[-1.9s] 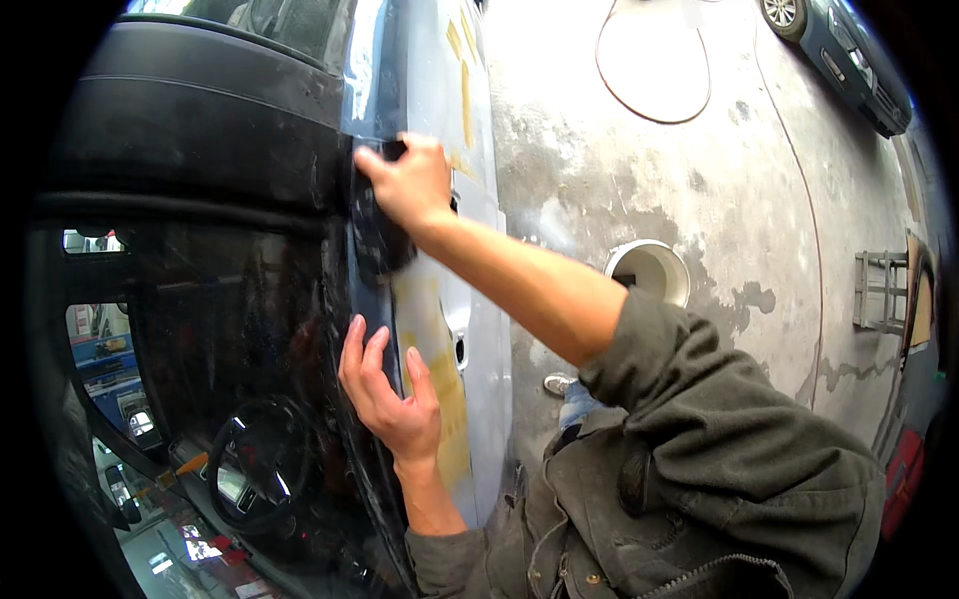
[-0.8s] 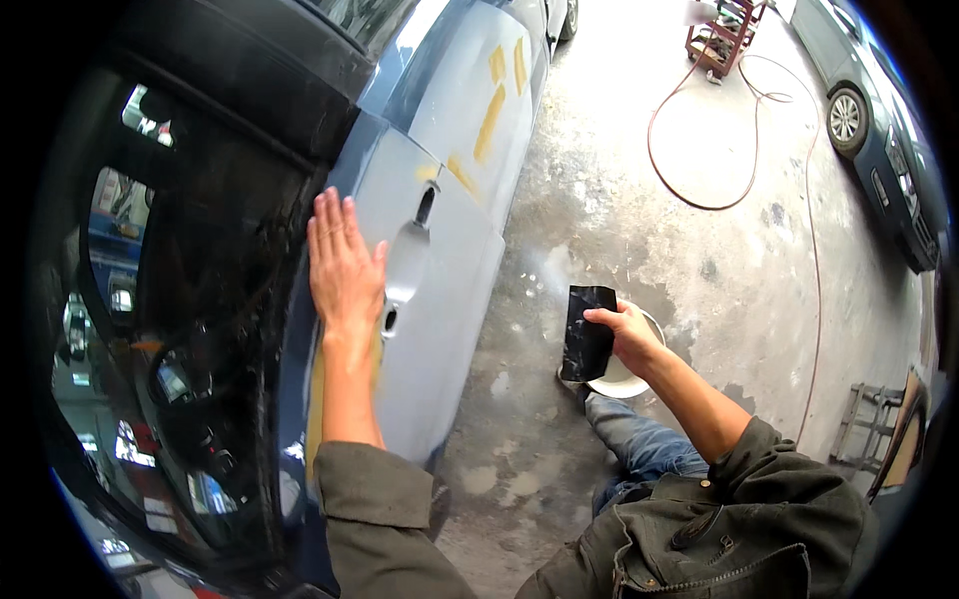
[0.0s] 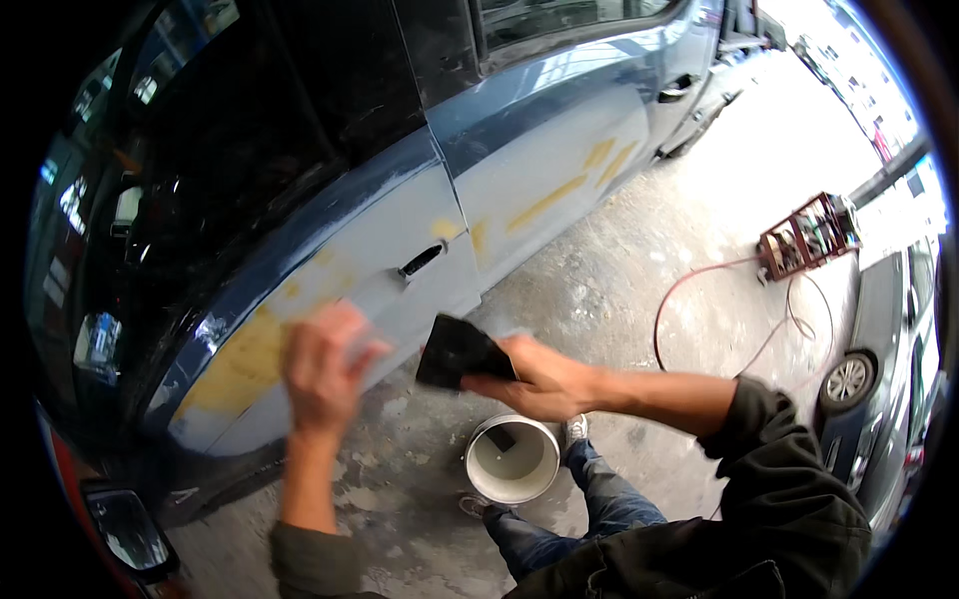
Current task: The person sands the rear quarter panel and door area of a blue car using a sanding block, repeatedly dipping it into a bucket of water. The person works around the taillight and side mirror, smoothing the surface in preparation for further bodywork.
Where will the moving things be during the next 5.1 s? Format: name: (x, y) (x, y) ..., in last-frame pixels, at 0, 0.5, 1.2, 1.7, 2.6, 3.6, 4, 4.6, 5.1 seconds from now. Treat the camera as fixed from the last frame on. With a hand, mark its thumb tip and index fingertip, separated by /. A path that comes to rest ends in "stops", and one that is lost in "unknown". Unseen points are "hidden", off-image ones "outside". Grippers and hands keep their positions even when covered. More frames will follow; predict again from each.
black sandpaper sheet: (458, 355) (460, 214) (455, 205) (444, 210) (434, 226) (419, 236) (444, 217) (466, 207) (425, 229)
left hand: (374, 338)/(350, 315) (287, 292)/(269, 254) unknown
right hand: (470, 385)/(436, 347) (461, 205)/(415, 200) (454, 199)/(402, 191) (446, 197)/(401, 188) (433, 209)/(386, 202) (429, 212)/(384, 197) (442, 203)/(395, 191) (454, 195)/(407, 181) (436, 209)/(387, 193)

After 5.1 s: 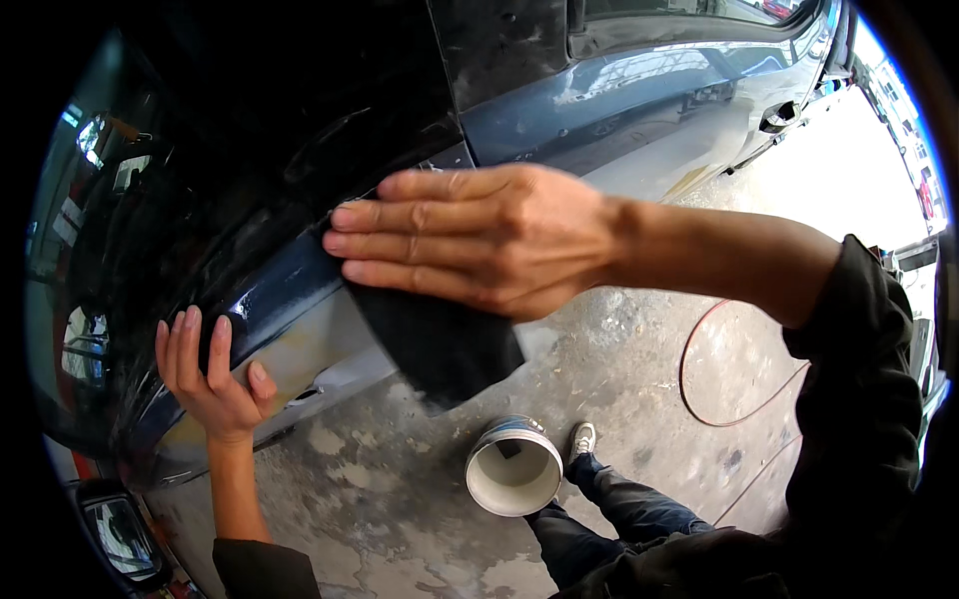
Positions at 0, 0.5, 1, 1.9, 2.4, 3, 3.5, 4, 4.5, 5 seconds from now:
black sandpaper sheet: (430, 317) (453, 311) (582, 388) (519, 437) (510, 453) (524, 462) (569, 411) (545, 249) (444, 239) (471, 203)
left hand: (245, 368)/(213, 323) (244, 372)/(212, 328) (291, 356)/(277, 294) (325, 331)/(309, 275) (358, 324)/(341, 267) (499, 248)/(495, 164) (373, 309)/(349, 247) (351, 337)/(325, 281) (336, 343)/(322, 278) (328, 350)/(307, 291)
right hand: (450, 281)/(373, 254) (448, 277)/(373, 259) (587, 417)/(568, 390) (511, 441)/(509, 422) (512, 445)/(505, 438) (524, 456)/(519, 444) (574, 409)/(573, 384) (577, 261)/(506, 220) (478, 268)/(409, 247) (492, 240)/(427, 230)

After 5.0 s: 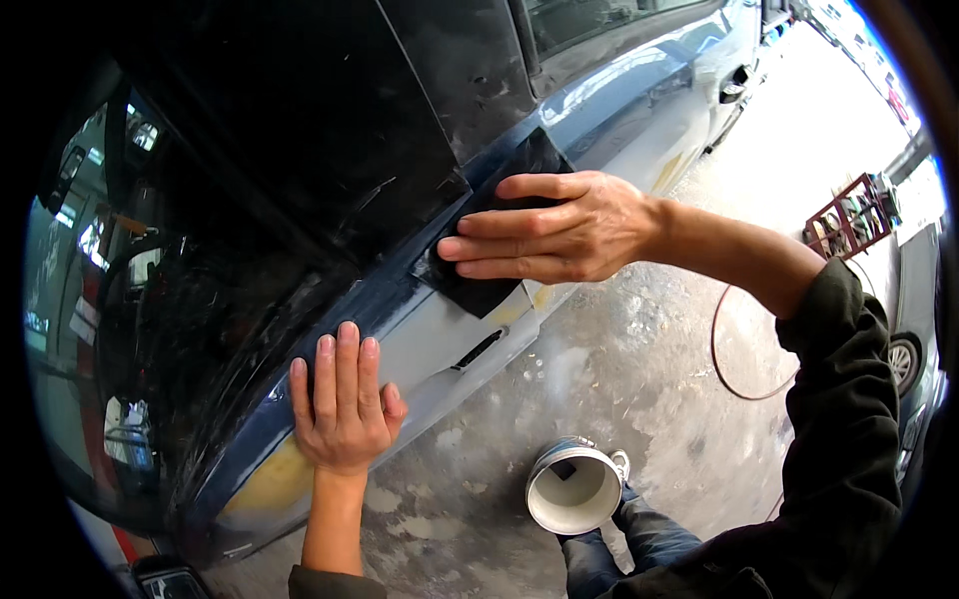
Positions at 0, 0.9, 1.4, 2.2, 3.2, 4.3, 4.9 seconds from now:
black sandpaper sheet: (494, 232) (494, 241) (467, 261) (468, 258) (462, 268) (695, 299) (552, 392)
right hand: (518, 261)/(462, 261) (522, 287)/(458, 261) (510, 297)/(444, 270) (500, 297)/(442, 268) (485, 314)/(424, 287) (714, 300)/(694, 293) (549, 372)/(502, 359)

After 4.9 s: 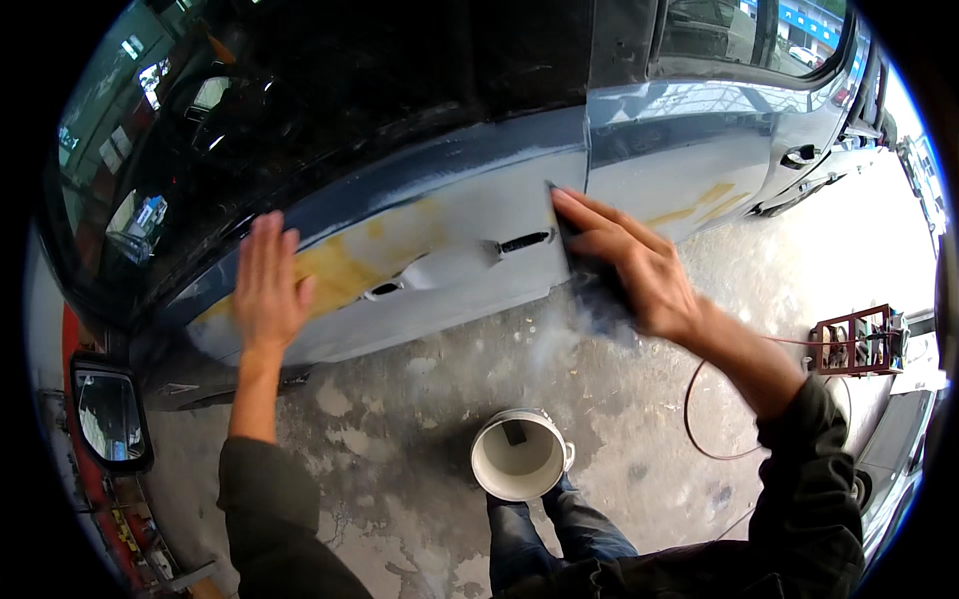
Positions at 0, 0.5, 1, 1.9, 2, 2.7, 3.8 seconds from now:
black sandpaper sheet: (589, 273) (457, 247) (395, 265) (430, 239) (400, 248) (231, 332) (206, 361)
left hand: (305, 273)/(287, 225) (276, 298)/(247, 257) (264, 302)/(232, 262) (277, 296)/(246, 255) (278, 295)/(248, 254) (201, 336)/(169, 316) (231, 434)/(208, 416)
right hand: (589, 262)/(567, 223) (475, 230)/(420, 204) (405, 262)/(359, 218) (456, 238)/(411, 186) (424, 247)/(380, 197) (247, 329)/(218, 295) (219, 359)/(185, 337)

